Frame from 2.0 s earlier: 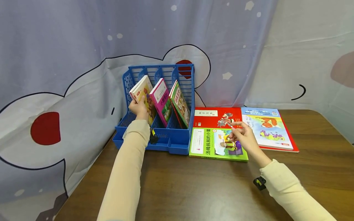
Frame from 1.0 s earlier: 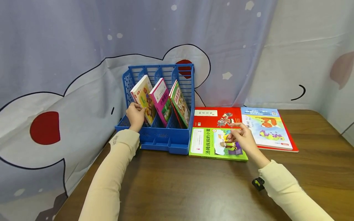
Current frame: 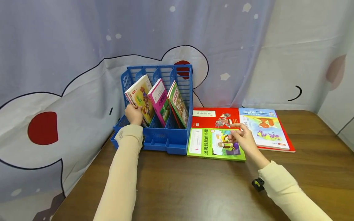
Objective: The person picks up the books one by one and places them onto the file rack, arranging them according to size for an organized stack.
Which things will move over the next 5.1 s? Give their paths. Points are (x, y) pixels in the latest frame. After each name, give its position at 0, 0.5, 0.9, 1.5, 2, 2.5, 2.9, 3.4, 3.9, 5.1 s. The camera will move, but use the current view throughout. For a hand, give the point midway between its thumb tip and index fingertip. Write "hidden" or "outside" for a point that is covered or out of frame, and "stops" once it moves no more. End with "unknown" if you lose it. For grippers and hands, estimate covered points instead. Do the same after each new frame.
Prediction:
green storybook: (217, 144) (217, 144) (217, 144) (216, 143) (214, 137) (215, 119) (214, 109) (212, 105) (215, 106) (209, 101)
left hand: (140, 106) (152, 103) (204, 136) (213, 151) (221, 135) (212, 134) (217, 119) (218, 112) (217, 113) (199, 102)
right hand: (227, 128) (225, 136) (219, 146) (218, 153) (220, 145) (228, 123) (228, 118) (216, 126) (208, 130) (224, 109)

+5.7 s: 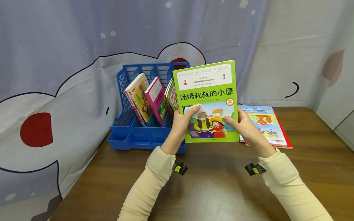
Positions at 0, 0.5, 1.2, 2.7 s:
left hand: (195, 103) (199, 106) (200, 111) unknown

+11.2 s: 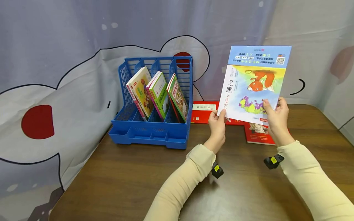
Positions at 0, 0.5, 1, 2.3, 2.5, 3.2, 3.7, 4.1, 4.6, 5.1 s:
blue and white book with fox cover: (254, 86) (241, 79) (232, 78) (214, 108) (215, 113) (215, 115) (212, 105) (214, 91) (222, 83) (224, 88)
left hand: (221, 110) (222, 98) (208, 100) (189, 110) (192, 111) (195, 113) (185, 107) (177, 99) (186, 92) (202, 95)
right hand: (263, 99) (245, 96) (234, 99) (251, 91) (230, 94) (219, 110) (223, 99) (228, 87) (234, 83) (236, 88)

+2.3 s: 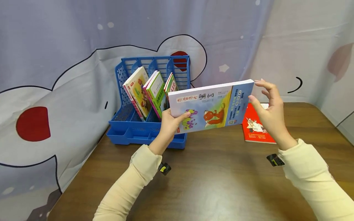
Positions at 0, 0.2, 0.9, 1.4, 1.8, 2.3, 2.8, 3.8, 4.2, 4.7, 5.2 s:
blue and white book with fox cover: (211, 108) (211, 112) (213, 114) (210, 104) (211, 90) (219, 82) (221, 87) (213, 83) (217, 87) (218, 94) (214, 99)
left hand: (186, 110) (189, 111) (192, 112) (182, 106) (174, 99) (184, 92) (199, 94) (193, 92) (196, 96) (199, 94) (194, 76)
right hand: (248, 90) (227, 93) (216, 109) (220, 99) (225, 86) (231, 82) (233, 87) (231, 94) (230, 97) (230, 102) (228, 105)

